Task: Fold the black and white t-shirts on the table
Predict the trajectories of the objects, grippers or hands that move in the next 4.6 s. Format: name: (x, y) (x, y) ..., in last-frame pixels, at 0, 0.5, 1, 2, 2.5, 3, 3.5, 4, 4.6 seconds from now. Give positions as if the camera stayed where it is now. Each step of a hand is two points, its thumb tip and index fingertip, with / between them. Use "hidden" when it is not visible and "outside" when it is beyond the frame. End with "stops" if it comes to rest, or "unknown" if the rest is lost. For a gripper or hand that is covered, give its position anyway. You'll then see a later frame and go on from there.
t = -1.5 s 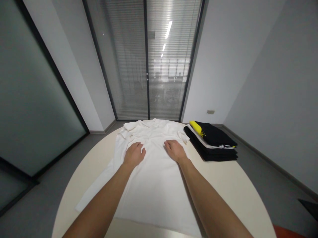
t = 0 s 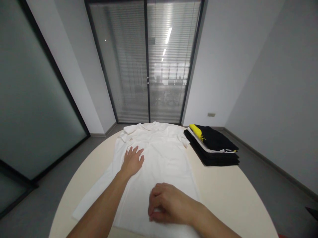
white t-shirt: (154, 169) (153, 170) (153, 172) (149, 171) (143, 174) (143, 175) (142, 177) (144, 175) (145, 177)
left hand: (142, 156)/(142, 150) (136, 150)/(135, 147) (128, 149)/(126, 145) (126, 144)/(120, 146) (111, 150)/(108, 150) (140, 153)/(134, 146) (140, 157)/(135, 152) (141, 154)/(137, 147) (149, 156)/(146, 148)
right hand: (150, 222)/(149, 217) (160, 235)/(158, 234) outside/(141, 225) outside/(133, 216) (159, 215)/(156, 173) (160, 224)/(158, 174) (154, 220)/(154, 180) (161, 181)/(163, 162) (159, 187)/(162, 165)

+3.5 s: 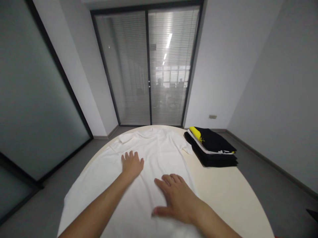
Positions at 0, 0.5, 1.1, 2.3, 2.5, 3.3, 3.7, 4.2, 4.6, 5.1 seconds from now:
left hand: (142, 159)/(137, 153) (143, 156)/(139, 149) (150, 158)/(148, 149) (152, 159)/(149, 151) (152, 159)/(149, 151) (154, 161)/(149, 150) (157, 164)/(154, 153) (150, 154)/(145, 152) (141, 147)/(136, 144) (135, 143)/(132, 140)
right hand: (155, 216)/(155, 180) (162, 181)/(164, 163) (160, 187)/(163, 166) (183, 147)/(182, 145) (185, 142)/(180, 136) (192, 132)/(189, 127) (176, 145)/(178, 139) (164, 153)/(172, 144) (164, 150)/(171, 142) (166, 147)/(170, 142)

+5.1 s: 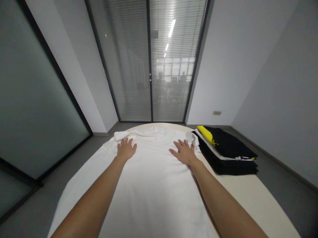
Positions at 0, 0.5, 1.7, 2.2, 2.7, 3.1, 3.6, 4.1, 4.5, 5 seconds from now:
left hand: (135, 144)/(131, 139) (142, 157)/(139, 148) (142, 161)/(140, 151) (142, 161)/(140, 151) (142, 159)/(138, 151) stops
right hand: (171, 149)/(174, 142) (168, 152)/(173, 144) (157, 133)/(153, 132) (156, 131)/(157, 128) (164, 134)/(167, 130) (169, 140)/(173, 134) (190, 140)/(190, 136) (201, 146)/(199, 146) (190, 140)/(187, 136) (171, 150)/(175, 144)

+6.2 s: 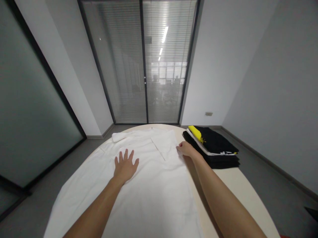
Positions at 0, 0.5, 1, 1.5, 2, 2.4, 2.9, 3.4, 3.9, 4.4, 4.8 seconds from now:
right hand: (177, 147)/(179, 149) (176, 148)/(173, 141) (164, 147)/(166, 143) (163, 145)/(163, 147) (160, 152)/(160, 146) (159, 153)/(157, 147) (159, 153)/(156, 149) (162, 146)/(164, 141) (163, 149)/(168, 144) (165, 146)/(169, 142) (162, 136)/(169, 130)

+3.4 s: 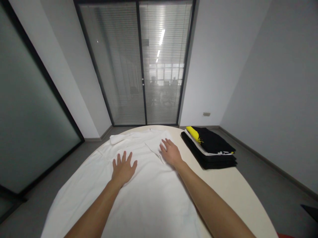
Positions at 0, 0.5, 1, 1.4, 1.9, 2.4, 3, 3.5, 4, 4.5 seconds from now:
right hand: (160, 147)/(162, 142) (162, 151)/(166, 145) (163, 148)/(167, 143) (160, 137)/(167, 131) (160, 137)/(167, 132) (163, 143)/(168, 138) (176, 153)/(176, 150) unknown

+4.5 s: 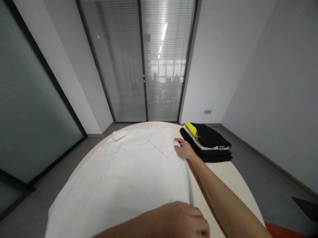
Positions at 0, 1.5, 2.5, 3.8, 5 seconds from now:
white t-shirt: (137, 175) (126, 176) (149, 174) (146, 168) (148, 168)
left hand: outside (144, 226)/(157, 197) (183, 198)/(181, 178) (139, 149)/(139, 146) (139, 151)/(135, 145)
right hand: (176, 146)/(174, 140) (145, 151)/(146, 144) (166, 153)/(168, 144) (139, 140)/(144, 142) (148, 132)/(152, 128)

